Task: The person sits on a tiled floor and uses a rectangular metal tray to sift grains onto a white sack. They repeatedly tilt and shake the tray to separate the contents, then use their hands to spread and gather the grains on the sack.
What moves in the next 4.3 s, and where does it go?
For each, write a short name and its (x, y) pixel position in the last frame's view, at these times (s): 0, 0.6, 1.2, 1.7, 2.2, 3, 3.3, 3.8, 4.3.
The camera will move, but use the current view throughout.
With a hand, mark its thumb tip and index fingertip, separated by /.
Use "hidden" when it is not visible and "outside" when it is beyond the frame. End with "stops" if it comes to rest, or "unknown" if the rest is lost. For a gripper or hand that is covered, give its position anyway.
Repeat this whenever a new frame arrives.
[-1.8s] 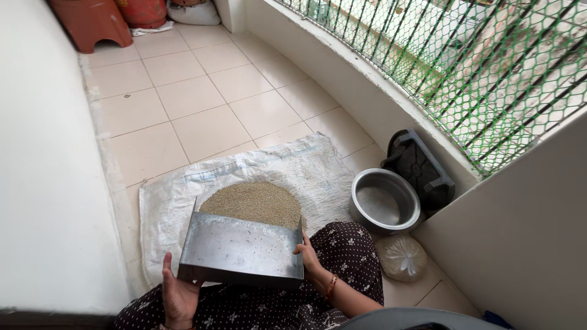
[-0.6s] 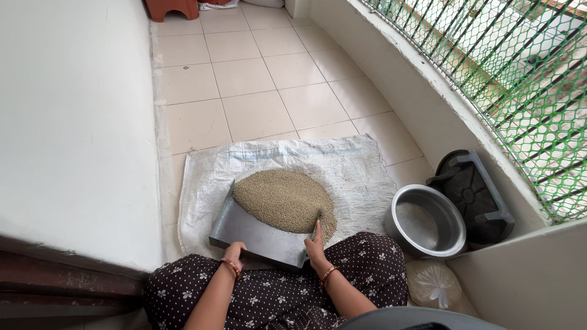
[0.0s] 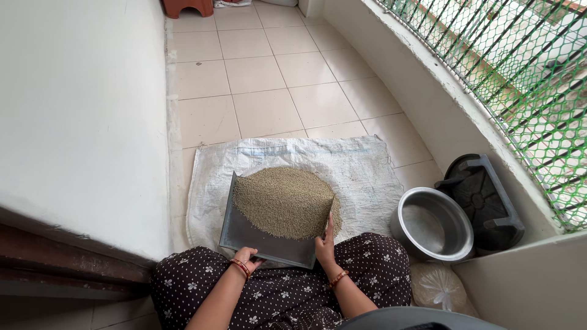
rectangular metal tray: (277, 225) (270, 212) (261, 215) (264, 214) stops
round steel pot: (433, 225) (433, 225) (433, 225) (433, 225) (433, 225) (437, 218) (393, 170) (375, 152) (378, 157)
white woven sack: (293, 192) (293, 192) (289, 190) (289, 191) (297, 185) (299, 198) (299, 198) (299, 198) (301, 203)
pile of grains: (284, 203) (277, 213) (274, 215) (275, 214) stops
left hand: (258, 247)/(259, 244) (256, 237)/(255, 234) (251, 240)/(252, 239) (248, 239)/(249, 239) (249, 240)/(247, 239) (246, 236)/(244, 234) (246, 233)/(244, 232) (250, 232)/(249, 231) (269, 247)/(269, 247)
right hand: (318, 237)/(331, 211) (315, 217)/(325, 200) (384, 168)/(402, 167) (380, 166)/(391, 168) (399, 169)/(400, 166) (411, 231)/(414, 229) (380, 191)/(383, 189) (381, 178)/(404, 161) (393, 227)/(421, 222)

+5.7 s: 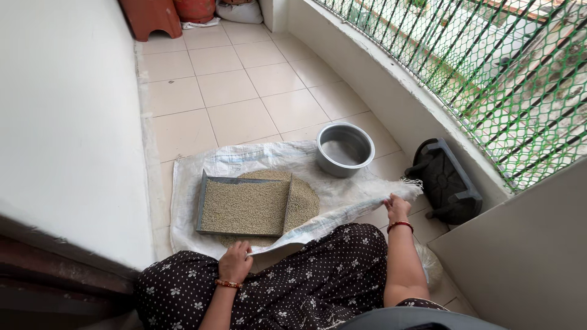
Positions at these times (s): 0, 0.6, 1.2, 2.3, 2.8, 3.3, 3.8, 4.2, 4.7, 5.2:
rectangular metal tray: (244, 207) (244, 207) (244, 207) (244, 207) (244, 207) (245, 205) (250, 208) (287, 204) (282, 207) (272, 214)
white woven sack: (280, 197) (282, 199) (292, 206) (294, 202) (275, 195) stops
pile of grains: (257, 205) (257, 205) (257, 205) (257, 205) (257, 205) (257, 205) (254, 209) (270, 211) (267, 214) (264, 215)
left hand: (249, 255)/(247, 252) (241, 260)/(243, 253) (194, 309)/(165, 293) (255, 253)/(257, 246) (224, 231)/(223, 221) (204, 212)/(201, 202) (211, 207)/(198, 216) (235, 204)/(233, 203) (228, 206)/(228, 212) (227, 206)/(223, 219)
right hand: (390, 188)/(393, 188) (272, 272)/(274, 269) (260, 290)/(253, 282) (262, 296)/(253, 292) (265, 271)/(270, 273) (275, 217)/(283, 208) (284, 223)/(289, 202) (325, 214)/(323, 199) (319, 207)/(316, 207) (309, 213)/(308, 211)

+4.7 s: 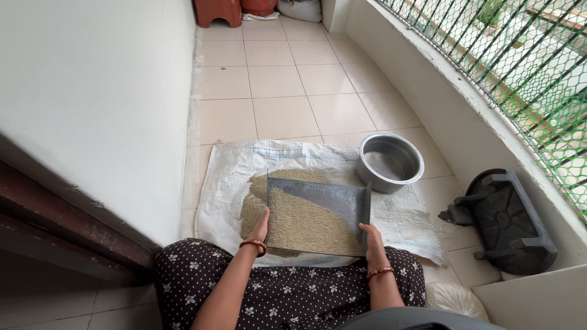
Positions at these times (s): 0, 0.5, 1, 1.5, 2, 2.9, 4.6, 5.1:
rectangular metal tray: (317, 217) (305, 221) (303, 235) (297, 237) (346, 244) (409, 282) outside outside
white woven sack: (316, 202) (316, 202) (316, 202) (316, 202) (315, 203) (330, 209) (319, 213) (314, 207)
pile of grains: (301, 221) (296, 221) (301, 217) (301, 198) (302, 210) stops
left hand: (264, 207)/(263, 211) (262, 206)/(257, 218) (261, 219)/(253, 227) (247, 210)/(248, 210) (223, 205)/(199, 213) (248, 248)/(238, 240) (225, 227)/(225, 200) (250, 255)/(255, 243)
right hand: (357, 225)/(354, 223) (346, 228)/(345, 226) (353, 242)/(350, 244) (353, 251)/(351, 249) (405, 285)/(387, 287) (462, 315)/(453, 310) outside unknown

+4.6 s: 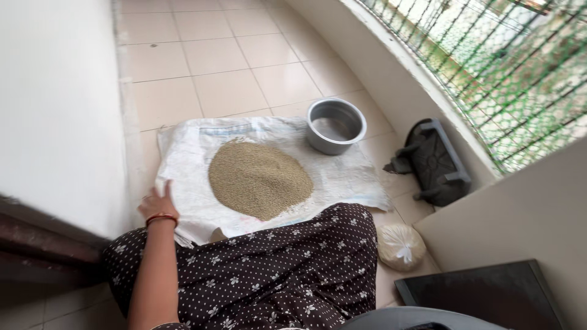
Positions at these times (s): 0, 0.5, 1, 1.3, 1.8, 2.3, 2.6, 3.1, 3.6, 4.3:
rectangular metal tray: (477, 295) (470, 287) (464, 280) hidden hidden hidden hidden hidden hidden hidden
white woven sack: (266, 176) (265, 174) (265, 169) (262, 171) (264, 167) (259, 168) (264, 171) (268, 167) (272, 162) (269, 169)
pile of grains: (259, 179) (259, 179) (259, 179) (259, 179) (252, 168) (256, 166) (260, 167) (267, 162) (272, 167) (265, 162)
left hand: (173, 209)/(168, 182) (206, 233)/(209, 220) (218, 239)/(212, 226) (210, 214)/(206, 205) (175, 185)/(153, 171) (167, 191)/(153, 175) (171, 175)/(161, 177) (176, 163)/(176, 155) (178, 175)/(178, 170) (177, 193)/(162, 177)

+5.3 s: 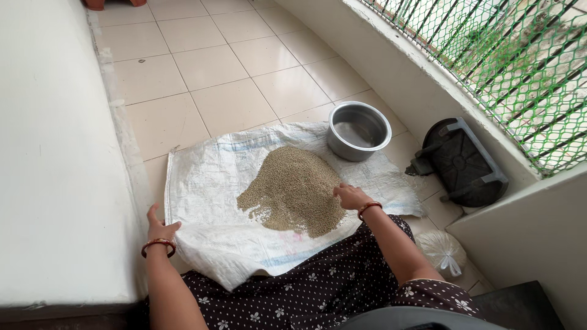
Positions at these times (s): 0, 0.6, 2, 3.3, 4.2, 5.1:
left hand: (181, 226)/(157, 207) (202, 250)/(204, 231) (236, 277)/(231, 273) (210, 257)/(198, 232) (210, 243)/(199, 231) (207, 240)/(198, 228)
right hand: (343, 205)/(331, 198) (336, 215)/(338, 215) (286, 213)/(291, 193) (267, 181)/(277, 162) (353, 196)/(353, 196) (363, 170)/(368, 169)

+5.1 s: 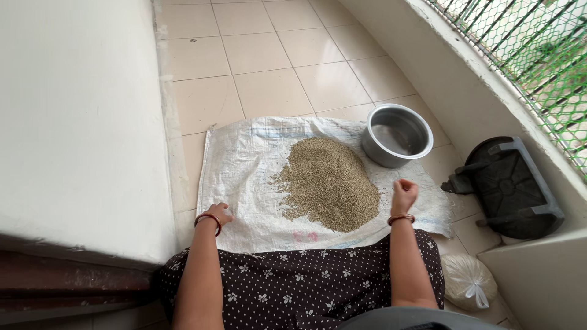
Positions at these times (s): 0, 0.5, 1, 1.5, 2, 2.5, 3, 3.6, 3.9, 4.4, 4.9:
left hand: (232, 218)/(224, 206) (226, 212)/(225, 196) (242, 223)/(244, 196) (207, 201)/(195, 186) (205, 199)/(201, 182) (203, 195)/(201, 179) (217, 187)/(204, 166) (221, 187)/(221, 158) (221, 184)/(219, 159) (225, 180)/(219, 160) (226, 183)/(228, 163)
right hand: (398, 178)/(404, 177) (296, 196)/(301, 187) (290, 204)/(300, 188) (241, 231)/(241, 210) (277, 188)/(288, 171) (273, 200)/(282, 182) (244, 219)/(249, 195) (273, 196)/(286, 177) (253, 201)/(261, 181) (251, 223)/(255, 200) (285, 196)/(298, 180)

